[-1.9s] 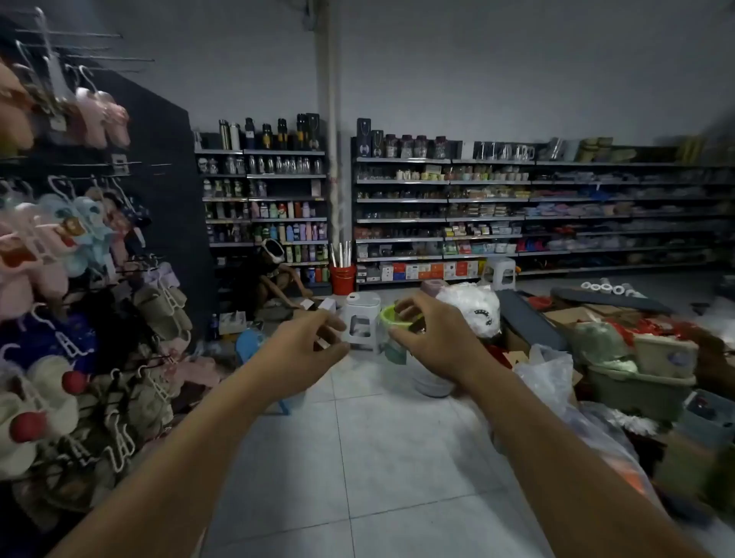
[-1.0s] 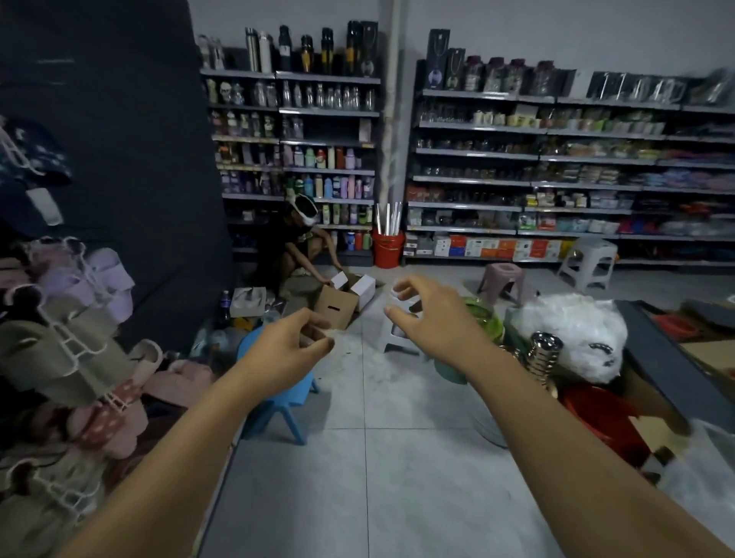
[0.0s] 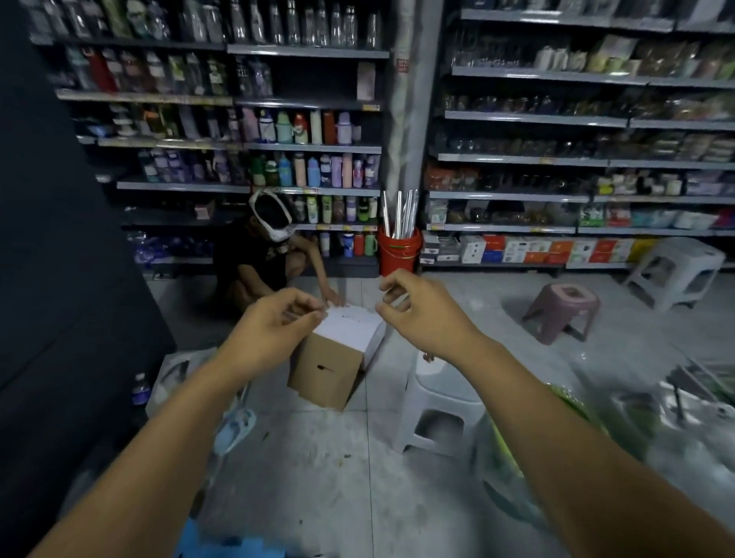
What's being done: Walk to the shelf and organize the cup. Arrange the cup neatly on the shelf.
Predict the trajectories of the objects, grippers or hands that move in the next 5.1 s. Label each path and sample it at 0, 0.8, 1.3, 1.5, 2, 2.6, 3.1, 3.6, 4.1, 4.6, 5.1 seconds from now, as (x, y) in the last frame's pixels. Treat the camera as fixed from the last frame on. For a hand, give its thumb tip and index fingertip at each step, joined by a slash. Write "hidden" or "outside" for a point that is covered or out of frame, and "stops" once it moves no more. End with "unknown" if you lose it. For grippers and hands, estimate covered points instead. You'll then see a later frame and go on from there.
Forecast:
left hand: (320, 311)/(323, 310) (405, 172)/(406, 170) (439, 158)/(440, 156) (469, 151)/(471, 149) (537, 141)/(539, 139) (584, 138)/(587, 136) (634, 139)/(636, 136) (665, 133)/(666, 131) (672, 129)/(672, 126) (669, 113)/(665, 112) (650, 114)/(649, 111)
right hand: (377, 307)/(381, 292) (422, 183)/(427, 181) (455, 164)/(460, 161) (481, 157)/(487, 155) (548, 146)/(555, 145) (595, 143)/(601, 142) (646, 142)/(652, 141) (673, 133)/(678, 132) (679, 128)/(680, 125) (672, 122)/(671, 119) (671, 111)/(672, 107)

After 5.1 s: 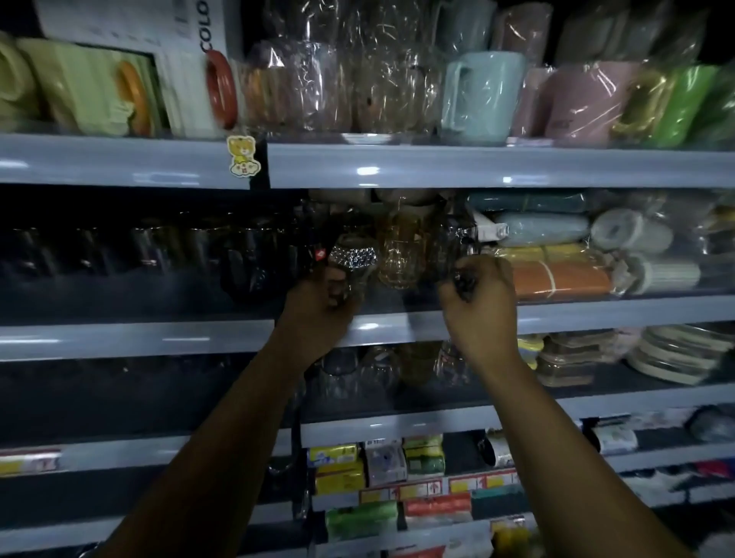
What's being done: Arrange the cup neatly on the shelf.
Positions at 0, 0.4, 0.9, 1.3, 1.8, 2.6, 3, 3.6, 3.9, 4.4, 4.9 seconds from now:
amber studded glass mug: (351, 265) (353, 266) (352, 270) (355, 268) (372, 274) (334, 286) (202, 351) outside outside outside outside
smoky ribbed glass mug: (450, 247) (450, 261) (448, 262) (448, 264) (448, 263) (440, 273) (331, 307) outside outside outside outside
left hand: (357, 297)/(351, 287) (362, 273)/(356, 297) (343, 280)/(340, 294) (382, 274)/(353, 235) (397, 295)/(377, 242) (368, 299)/(327, 250) (236, 359)/(177, 324) outside outside outside outside
right hand: (448, 285)/(457, 267) (461, 244)/(465, 255) (467, 241)/(458, 254) (468, 238)/(461, 258) (472, 236)/(461, 258) (472, 251)/(469, 274) (364, 277)/(377, 303) outside outside outside outside

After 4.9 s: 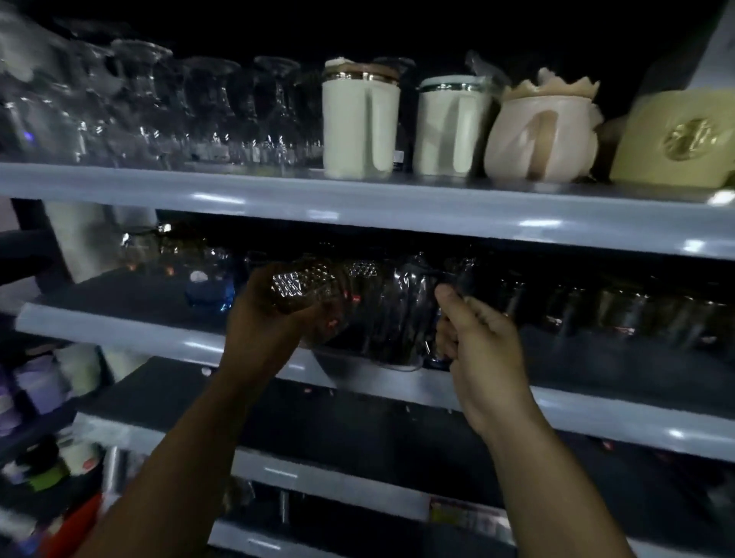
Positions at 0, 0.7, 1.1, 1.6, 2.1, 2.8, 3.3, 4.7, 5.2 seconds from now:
amber studded glass mug: (312, 299) (300, 286) (319, 292) (341, 296) (345, 298) stops
smoky ribbed glass mug: (404, 314) (369, 293) (386, 295) (394, 294) stops
blue square glass tumbler: (448, 292) (448, 292) (448, 292) (448, 292) (448, 292) (460, 289) (401, 310) (199, 310) (78, 402)
blue square glass tumbler: (210, 282) (210, 282) (210, 282) (210, 282) (210, 282) (210, 282) (210, 282) (162, 261) (38, 380)
left hand: (334, 308)/(302, 273) (317, 298)/(296, 259) (336, 307)/(316, 265) (356, 314)/(333, 271) (346, 312)/(328, 270) (339, 287)/(330, 261) (311, 296)/(309, 274) (179, 281)/(169, 257) (38, 400)/(40, 361)
right hand: (439, 288)/(453, 320) (366, 302)/(381, 308) (388, 309)/(400, 307) (393, 303)/(413, 298) (418, 300)/(445, 294) (431, 309)/(471, 293) (396, 307)/(428, 299) (193, 306)/(220, 289) (67, 409)/(121, 372)

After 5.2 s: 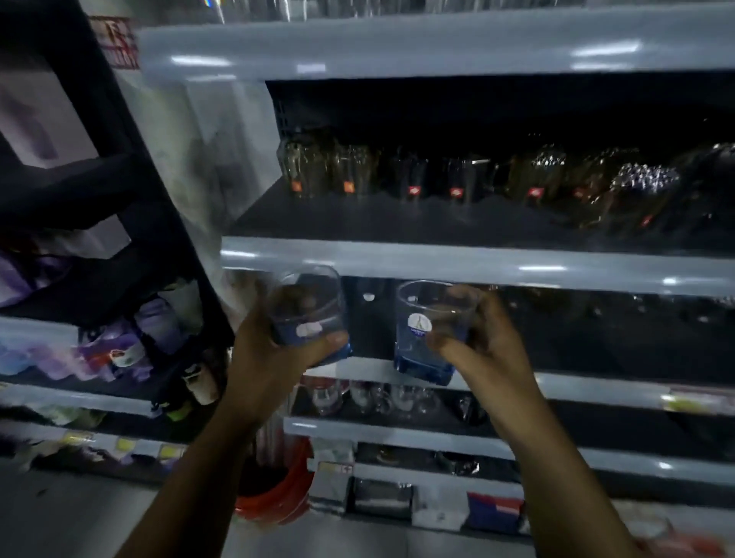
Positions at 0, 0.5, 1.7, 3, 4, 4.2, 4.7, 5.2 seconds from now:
blue square glass tumbler: (431, 331) (406, 328) (405, 300) hidden hidden hidden hidden hidden
blue square glass tumbler: (310, 316) (335, 317) (366, 296) hidden hidden hidden hidden hidden
left hand: (344, 336)/(315, 295) (360, 336)/(334, 305) (369, 317)/(352, 301) outside outside outside outside outside
right hand: (423, 341)/(443, 296) (398, 340)/(428, 307) (407, 315)/(418, 305) outside outside outside outside outside

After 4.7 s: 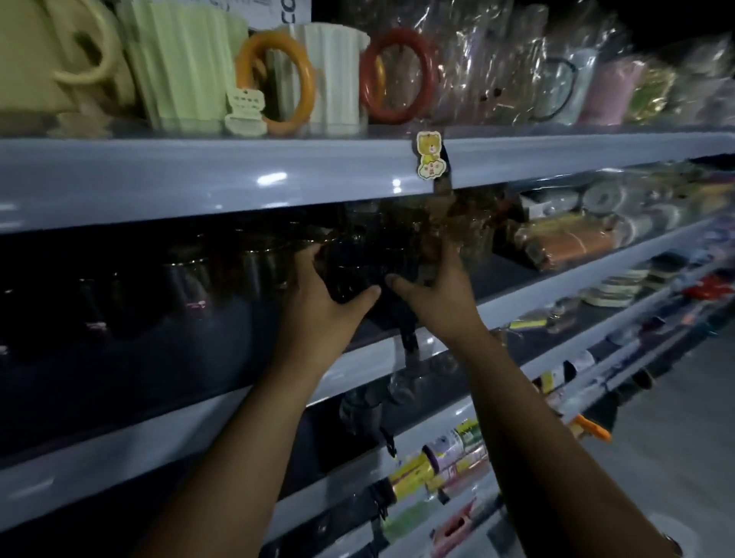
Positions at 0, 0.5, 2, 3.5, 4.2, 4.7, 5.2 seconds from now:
dark glass tumbler with red sticker: (408, 255) (395, 259) outside outside outside outside outside

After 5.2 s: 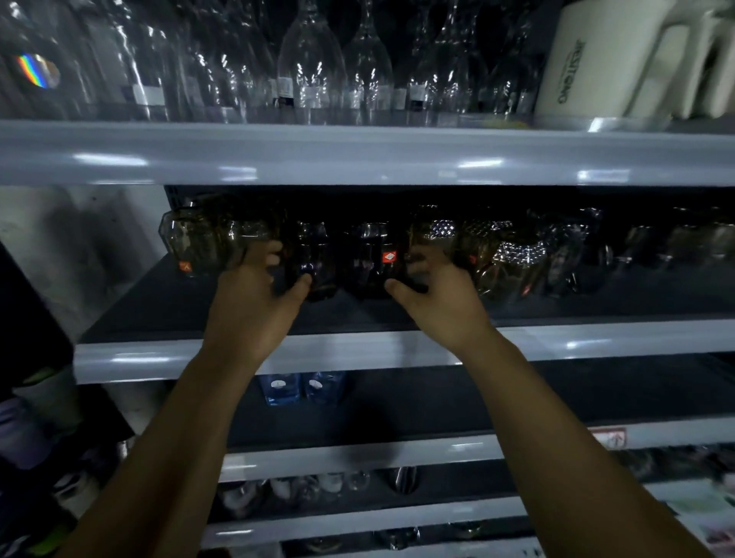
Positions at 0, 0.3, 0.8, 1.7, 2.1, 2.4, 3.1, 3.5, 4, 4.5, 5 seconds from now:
left hand: (312, 275)/(286, 251) (418, 286)/(406, 252) outside outside outside outside outside outside outside outside outside
right hand: (388, 280)/(413, 249) (457, 278)/(464, 249) outside outside outside outside outside outside outside outside outside

